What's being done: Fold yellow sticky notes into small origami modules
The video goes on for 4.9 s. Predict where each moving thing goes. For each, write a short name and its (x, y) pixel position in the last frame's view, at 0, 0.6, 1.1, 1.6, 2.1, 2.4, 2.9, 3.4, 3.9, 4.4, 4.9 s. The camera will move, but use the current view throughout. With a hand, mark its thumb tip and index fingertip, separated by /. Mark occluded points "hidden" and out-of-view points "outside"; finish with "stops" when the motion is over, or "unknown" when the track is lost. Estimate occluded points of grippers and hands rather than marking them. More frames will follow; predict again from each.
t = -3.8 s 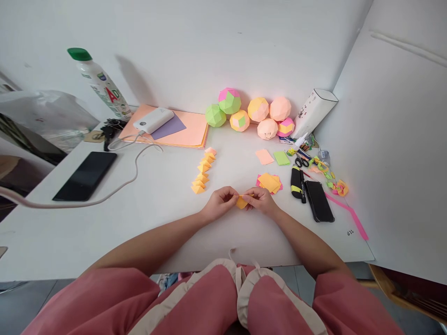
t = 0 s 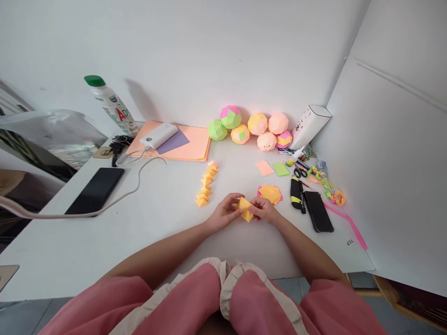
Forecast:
left hand: (242, 210)/(243, 197) (240, 208)/(236, 205) (241, 208)/(242, 203) (242, 210)/(243, 204) (242, 211)/(243, 205) (242, 208)/(242, 204) (241, 209)/(243, 206) (241, 208)/(241, 211) stops
right hand: (248, 208)/(252, 210) (249, 207)/(247, 209) (248, 209)/(244, 201) (247, 210)/(245, 204) (246, 211)/(245, 208) (244, 216)/(244, 209) (245, 211)/(244, 209) (245, 212)/(243, 212) (243, 212)/(244, 213) stops

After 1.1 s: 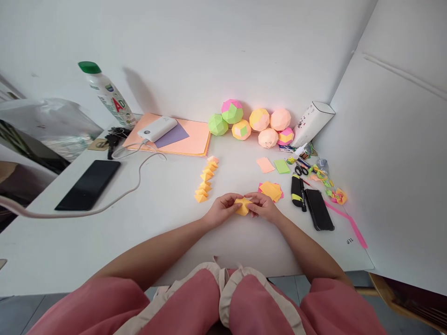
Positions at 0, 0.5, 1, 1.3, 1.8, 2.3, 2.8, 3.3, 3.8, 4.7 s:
left hand: (242, 205)/(243, 200) (242, 206)/(243, 200) (242, 208)/(243, 201) (243, 205)/(242, 201) (241, 206)/(243, 203) (242, 205)/(242, 208) stops
right hand: (249, 206)/(244, 198) (248, 207)/(245, 201) (247, 208)/(246, 205) (244, 213)/(244, 206) (246, 208)/(244, 206) (246, 209)/(243, 209) stops

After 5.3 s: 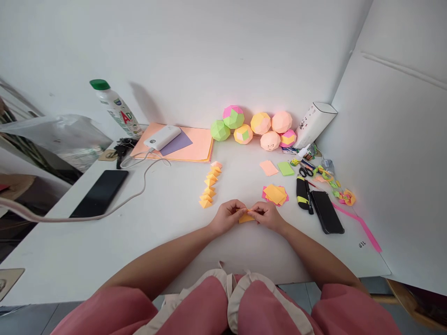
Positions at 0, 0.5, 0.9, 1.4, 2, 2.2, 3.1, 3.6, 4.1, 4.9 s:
yellow sticky note: (247, 217) (247, 217) (249, 216) (247, 208) (247, 212) (247, 212) (246, 208) (244, 208) (247, 209) (250, 215)
left hand: (248, 209)/(245, 212) (248, 209)/(245, 213) (247, 211)/(243, 213) (245, 206)/(241, 203) (247, 210)/(249, 205) (247, 211)/(248, 205) (246, 208)/(245, 202) (248, 208)/(246, 206) (246, 209)/(248, 209) (248, 213)/(251, 214)
right hand: (249, 213)/(252, 216) (250, 213)/(253, 215) (252, 208)/(254, 209) (253, 207)/(251, 198) (251, 210)/(250, 206) (251, 210)/(249, 206) (249, 217)/(247, 207) (251, 212)/(246, 206) (254, 206)/(252, 205) (252, 211)/(251, 211)

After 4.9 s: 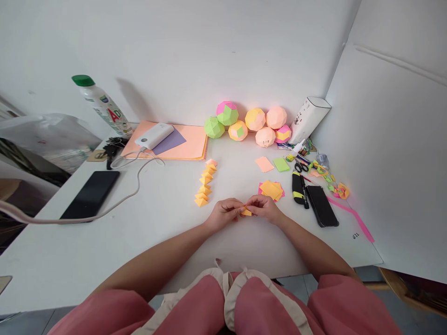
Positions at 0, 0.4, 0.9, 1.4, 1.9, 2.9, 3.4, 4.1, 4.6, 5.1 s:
yellow sticky note: (246, 211) (244, 208) (244, 209) (243, 209) (241, 207) (243, 207) (244, 207) (242, 209) (243, 211) (241, 203)
left hand: (244, 209)/(247, 210) (245, 209)/(245, 206) (245, 209)/(244, 203) (244, 209)/(243, 205) (243, 205)/(240, 206) (244, 207)/(249, 207) (244, 207)/(248, 208) (244, 208)/(243, 212) (242, 205)/(235, 215) (242, 203)/(243, 213)

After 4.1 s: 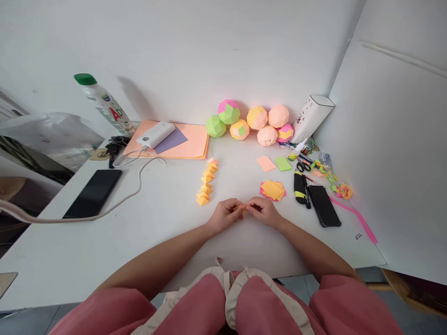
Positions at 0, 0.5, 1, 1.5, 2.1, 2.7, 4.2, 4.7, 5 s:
left hand: (245, 208)/(244, 211) (244, 204)/(237, 214) (243, 202)/(245, 213) (241, 199)/(240, 210) (243, 203)/(244, 208) (241, 200)/(241, 208) (245, 208)/(250, 208) (244, 210)/(247, 199) (242, 208)/(246, 198)

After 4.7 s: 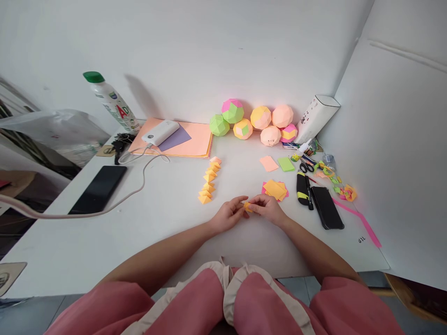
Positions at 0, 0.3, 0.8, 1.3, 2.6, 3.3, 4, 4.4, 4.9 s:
left hand: (246, 209)/(249, 198) (244, 207)/(248, 198) (248, 210)/(246, 213) (246, 209)/(248, 215) (245, 202)/(243, 214) (244, 201)/(250, 202) stops
right hand: (249, 206)/(250, 206) (249, 206)/(250, 207) (250, 206)/(251, 208) (250, 205)/(252, 208) (253, 207)/(252, 209) (251, 210)/(249, 212) (251, 206)/(254, 198) (249, 212)/(251, 213) (253, 211)/(252, 211)

